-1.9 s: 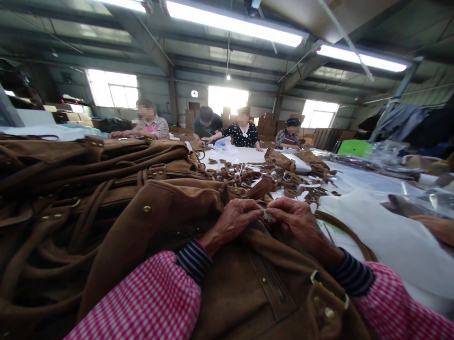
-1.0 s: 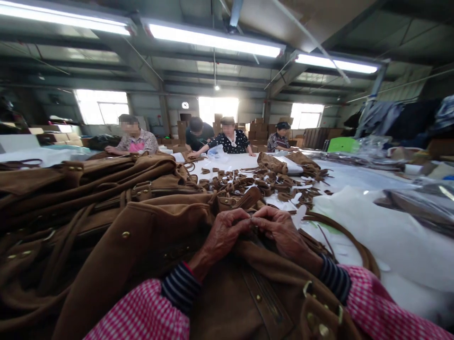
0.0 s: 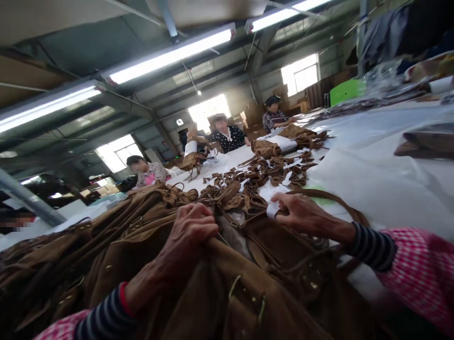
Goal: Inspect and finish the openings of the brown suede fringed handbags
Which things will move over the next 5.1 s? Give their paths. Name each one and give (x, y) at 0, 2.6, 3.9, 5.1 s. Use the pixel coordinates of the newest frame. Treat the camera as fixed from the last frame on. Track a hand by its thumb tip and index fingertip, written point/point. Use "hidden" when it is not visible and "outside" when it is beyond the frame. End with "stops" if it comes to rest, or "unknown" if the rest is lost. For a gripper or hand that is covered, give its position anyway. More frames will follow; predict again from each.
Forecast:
brown suede fringed handbag: (206, 288) (223, 248) (228, 259) (239, 268)
right hand: (278, 215)/(271, 205) (234, 192)/(238, 197) (248, 208)/(250, 214) (268, 225)/(266, 231)

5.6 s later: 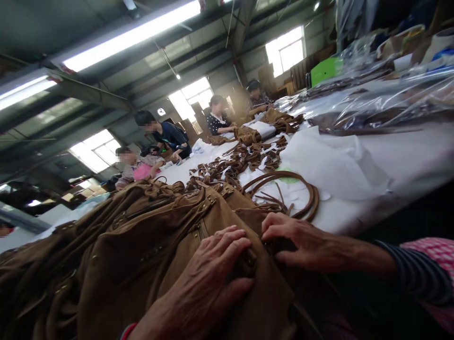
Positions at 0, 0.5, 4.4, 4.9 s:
brown suede fringed handbag: (199, 264) (183, 266) outside (90, 244)
left hand: (248, 285)/(252, 246) (279, 306)/(280, 306) outside (92, 228)/(98, 222)
right hand: (279, 253)/(265, 247) (275, 249)/(274, 256) unknown

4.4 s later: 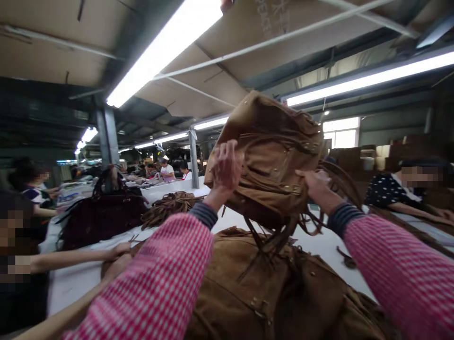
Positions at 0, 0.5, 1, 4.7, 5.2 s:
brown suede fringed handbag: (268, 161) (237, 265) (257, 290) (257, 258) (257, 258)
left hand: (244, 165)/(239, 153) (255, 258)/(256, 250) unknown

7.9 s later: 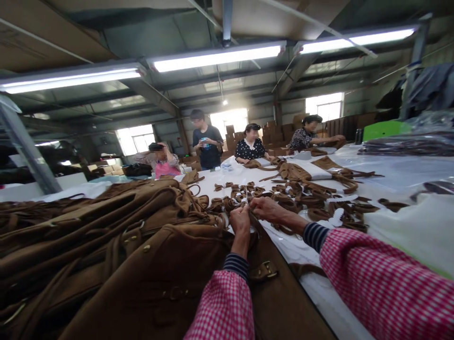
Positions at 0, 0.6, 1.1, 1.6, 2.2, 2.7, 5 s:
brown suede fringed handbag: (199, 288) (208, 292) (209, 336) outside outside outside outside
left hand: (246, 203)/(244, 206) (245, 205)/(245, 212) (337, 230)/(342, 235) outside outside outside outside
right hand: (257, 211)/(251, 212) (295, 257)/(291, 258) unknown

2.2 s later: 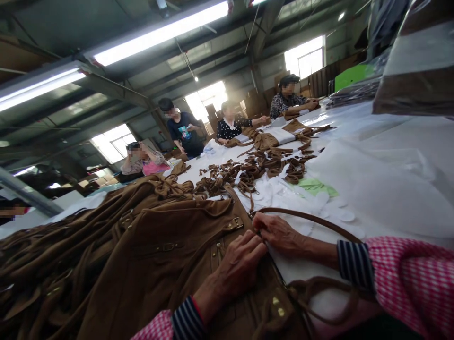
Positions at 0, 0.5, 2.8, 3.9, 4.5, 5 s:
brown suede fringed handbag: (192, 274) (192, 282) (183, 298) (188, 303) (189, 303) (184, 281)
left hand: (261, 255)/(266, 263) (240, 251)/(226, 258) (221, 268)/(225, 277) (222, 258)/(224, 272) (222, 256)/(223, 265) (227, 250)/(227, 257)
right hand: (262, 232)/(256, 230) (252, 250)/(249, 245) (232, 230)/(226, 231) (229, 245)/(230, 240) (238, 242)/(236, 246) (236, 249)/(238, 254)

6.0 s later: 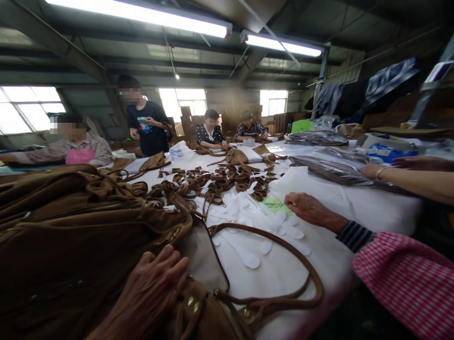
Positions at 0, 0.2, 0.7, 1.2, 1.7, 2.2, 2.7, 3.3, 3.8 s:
brown suede fringed handbag: (121, 279) (123, 278) (117, 280) (94, 319) (75, 337) (80, 335) (82, 331) (99, 336) (111, 308)
small light green tag: hidden (269, 201) (266, 199) (249, 205) (182, 267) hidden hidden hidden hidden
left hand: (174, 276)/(187, 273) (178, 274)/(186, 280) (178, 268)/(181, 283) (176, 273)/(175, 288) (176, 276)/(176, 290) (175, 277)/(168, 299) (177, 283)/(166, 311) (179, 275)/(173, 274) (173, 252)/(182, 249)
right hand: (288, 204)/(288, 210) (276, 203)/(273, 203) (272, 201)/(271, 206) (250, 206)/(251, 208) (184, 259)/(191, 261) (182, 264)/(184, 260) (199, 289)/(198, 286) (188, 243)/(185, 244) (185, 248)/(183, 245)

